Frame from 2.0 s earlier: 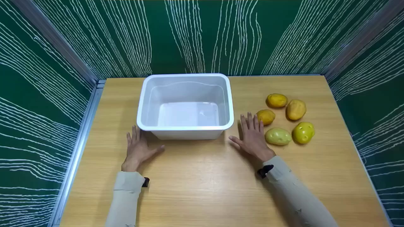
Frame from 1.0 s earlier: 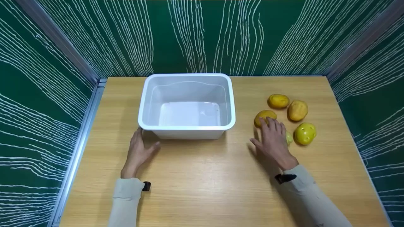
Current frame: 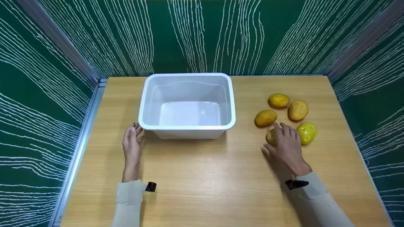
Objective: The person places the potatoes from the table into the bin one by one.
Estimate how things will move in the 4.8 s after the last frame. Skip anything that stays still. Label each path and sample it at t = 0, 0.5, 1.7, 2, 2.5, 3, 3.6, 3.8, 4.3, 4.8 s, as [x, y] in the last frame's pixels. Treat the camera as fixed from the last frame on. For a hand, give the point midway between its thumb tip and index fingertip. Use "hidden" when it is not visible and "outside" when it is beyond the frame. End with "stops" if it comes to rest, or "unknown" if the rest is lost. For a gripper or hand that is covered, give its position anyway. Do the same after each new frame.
pale green potato: [276, 137] [276, 137] [277, 136] [278, 136] [277, 136] [276, 135] [275, 130] [275, 128] [274, 122] [272, 119]
left hand: [141, 124] [144, 121] [148, 120] stops
right hand: [278, 133] [283, 135] [288, 137] [288, 136] [289, 135] [287, 135] [287, 131] [287, 128] [287, 123] [284, 119]

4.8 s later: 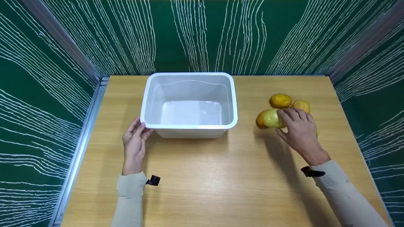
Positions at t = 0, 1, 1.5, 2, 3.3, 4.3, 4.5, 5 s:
pale green potato: [274, 119] [268, 109] [261, 106] [256, 103] [244, 99] [232, 97] [229, 98] [224, 100]
right hand: [286, 119] [280, 110] [273, 106] [268, 103] [255, 99] [243, 99] [240, 99] [235, 102]

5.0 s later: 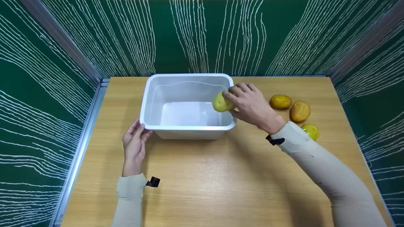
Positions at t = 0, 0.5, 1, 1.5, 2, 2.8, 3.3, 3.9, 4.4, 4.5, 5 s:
pale green potato: [223, 102] [218, 104] [214, 105] [210, 107] [209, 110] [205, 114] [203, 115] [200, 116] stops
right hand: [234, 103] [228, 104] [224, 103] [220, 105] [219, 108] [214, 112] [212, 114] [210, 114] stops

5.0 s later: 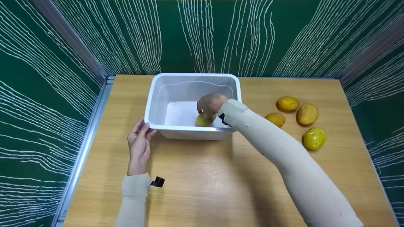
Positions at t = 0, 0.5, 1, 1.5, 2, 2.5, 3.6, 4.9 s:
pale green potato: [205, 119] [206, 120] [207, 121] [209, 122] [217, 122] stops

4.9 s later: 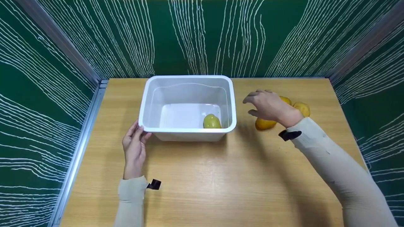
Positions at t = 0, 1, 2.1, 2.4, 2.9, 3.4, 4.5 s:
small orange-yellow potato: [266, 122] [266, 122] [265, 121] [265, 121] [265, 121] [264, 121] [263, 111]
right hand: [254, 108] [272, 115] [278, 117] [280, 116] [278, 116] [278, 115] [272, 110]

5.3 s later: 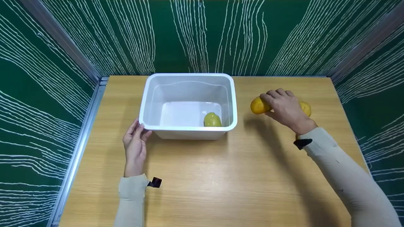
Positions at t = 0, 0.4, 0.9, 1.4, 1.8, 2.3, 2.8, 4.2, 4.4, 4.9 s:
small orange-yellow potato: [261, 105] [260, 103] [258, 101] [254, 98] [249, 95] [242, 95] [238, 94] [221, 95] [219, 95] [214, 95]
right hand: [271, 104] [270, 103] [268, 100] [264, 97] [260, 95] [252, 94] [248, 93] [231, 93] [229, 93] [223, 94]

